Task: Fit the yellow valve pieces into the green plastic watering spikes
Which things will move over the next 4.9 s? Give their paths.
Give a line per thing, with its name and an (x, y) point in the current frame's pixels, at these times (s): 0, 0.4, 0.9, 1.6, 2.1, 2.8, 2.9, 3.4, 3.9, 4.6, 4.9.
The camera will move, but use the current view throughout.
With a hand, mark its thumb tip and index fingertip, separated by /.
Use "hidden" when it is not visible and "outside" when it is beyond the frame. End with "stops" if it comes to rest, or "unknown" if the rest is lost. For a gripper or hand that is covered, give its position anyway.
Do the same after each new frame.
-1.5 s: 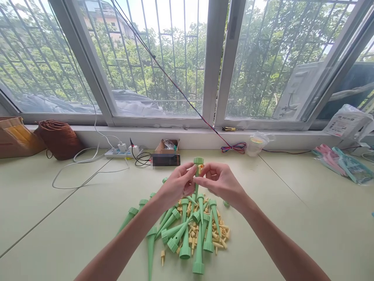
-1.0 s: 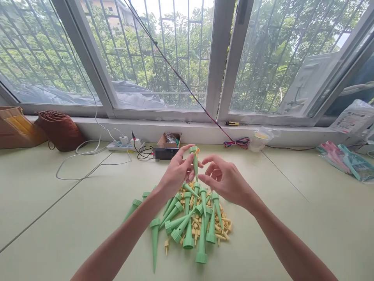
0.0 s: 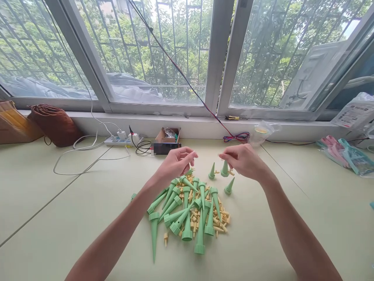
green watering spike with yellow stem: (225, 169) (218, 176) (215, 179) (199, 168) (186, 148) (190, 152) (190, 152) (189, 151) (192, 152) (196, 154) (197, 156)
yellow valve piece: (166, 238) (166, 238) (166, 238) (166, 238) (166, 238) (174, 211) (175, 207) (181, 187) (213, 156) (207, 162) (206, 163)
left hand: (198, 153)/(197, 160) (201, 156)/(199, 162) (202, 158)/(201, 164) (203, 170)/(199, 176) (189, 154)/(183, 161) (194, 157)/(185, 164) (194, 157)/(186, 164) (196, 152)/(192, 161) (199, 154)/(199, 162) (202, 158)/(202, 166) (203, 159)/(203, 167)
right hand: (221, 154)/(228, 166) (215, 169)/(219, 176) (215, 169)/(218, 176) (205, 161)/(203, 163) (170, 240)/(174, 241) (183, 245)/(177, 248) (183, 245)/(177, 247) (190, 191)/(186, 196) (215, 159)/(211, 160) (210, 165)/(208, 163) (209, 166)/(207, 165)

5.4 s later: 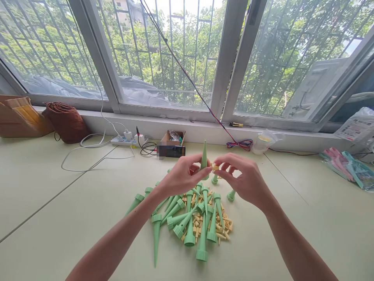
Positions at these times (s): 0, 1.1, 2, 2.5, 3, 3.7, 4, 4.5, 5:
right hand: (215, 170)/(215, 169) (214, 171)/(213, 170) (214, 170)/(214, 173) (216, 166)/(217, 177) (217, 168)/(216, 176) (217, 168)/(219, 178) (215, 169)/(214, 171) (216, 166)/(219, 178) (214, 169)/(214, 172)

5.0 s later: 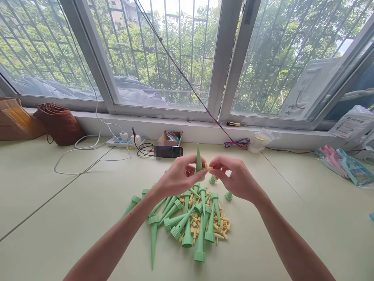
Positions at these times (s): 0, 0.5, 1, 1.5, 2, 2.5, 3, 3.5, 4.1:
green watering spike with yellow stem: (199, 161) (199, 161) (198, 161) (198, 162) (198, 162) (200, 163) (206, 171) (213, 172) (219, 183)
right hand: (211, 170)/(211, 173) (211, 167)/(213, 176) (211, 169)/(209, 172) (210, 167)/(212, 176) (209, 166)/(214, 177) (209, 164)/(216, 177) (212, 165)/(211, 168) (216, 163)/(216, 170) (220, 174)/(221, 181)

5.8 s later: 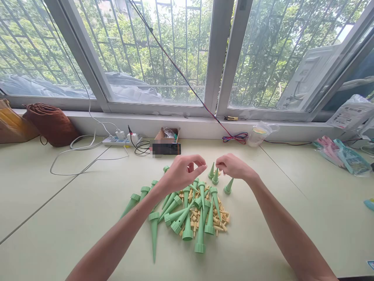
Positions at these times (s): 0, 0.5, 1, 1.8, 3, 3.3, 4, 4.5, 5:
green watering spike: (228, 187) (228, 187) (225, 185) (207, 171) (205, 163) (206, 164) (203, 163) (194, 164) (198, 164)
yellow valve piece: hidden hidden hidden hidden hidden hidden (203, 183) (202, 163) (203, 165)
left hand: (206, 167)/(206, 171) (207, 167)/(206, 171) (207, 169)/(206, 172) (212, 174)/(203, 180) (208, 168)/(202, 171) (211, 169)/(203, 173) (208, 166)/(200, 170) (202, 163)/(192, 168) (206, 163)/(198, 171)
right hand: (220, 166)/(224, 172) (223, 172)/(224, 171) (229, 176)/(234, 180) (210, 164)/(209, 161) (211, 187)/(206, 184) (212, 186)/(206, 185) (209, 184)/(200, 188) (205, 166)/(200, 163) (201, 169)/(199, 168)

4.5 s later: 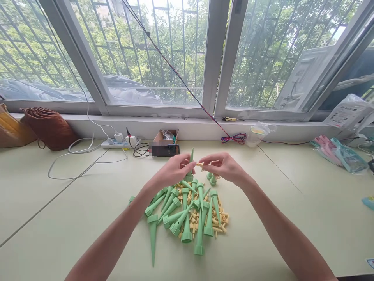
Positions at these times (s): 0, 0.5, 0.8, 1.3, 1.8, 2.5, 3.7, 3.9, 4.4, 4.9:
green watering spike: (191, 165) (195, 166) (195, 166) (191, 162) (191, 161) (190, 161) (192, 159) (192, 160) (198, 175) (193, 187)
yellow valve piece: (200, 165) (201, 166) (201, 166) (199, 164) (198, 165) (197, 166) (199, 166) (200, 166) (204, 178) (198, 190)
left hand: (200, 164)/(190, 170) (204, 164)/(196, 172) (204, 165)/(195, 171) (200, 158)/(190, 164) (199, 157)/(192, 162) (198, 155)/(192, 162) (201, 159)/(194, 165) (199, 158)/(195, 164) (204, 179)/(203, 176) (193, 189)/(193, 190)
right hand: (203, 167)/(198, 164) (199, 171)/(198, 170) (197, 172)/(200, 170) (199, 169)/(208, 169) (199, 172)/(206, 169) (199, 166)/(202, 169) (199, 164)/(201, 171) (198, 170)/(199, 168) (204, 182)/(204, 182) (200, 190)/(198, 192)

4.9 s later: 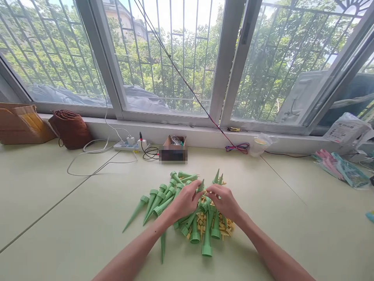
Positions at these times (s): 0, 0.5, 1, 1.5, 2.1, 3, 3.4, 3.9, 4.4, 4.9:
green watering spike: (201, 189) (202, 193) (204, 193) (202, 191) (201, 189) (203, 192) (202, 190) (205, 195) (200, 185) (203, 189)
left hand: (201, 191)/(201, 192) (203, 196)/(207, 193) (204, 197)/(209, 195) (203, 194)/(207, 189) (205, 194)/(204, 191) (205, 196)/(208, 191) (204, 193)/(206, 188) (205, 198)/(212, 194) (204, 188)/(205, 184) (204, 193)/(205, 191)
right hand: (207, 192)/(205, 195) (209, 193)/(210, 201) (212, 192)/(213, 201) (208, 193)/(205, 190) (208, 193)/(204, 192) (212, 190)/(213, 202) (209, 193)/(207, 190) (212, 190)/(216, 201) (209, 193)/(204, 187) (209, 194)/(205, 196)

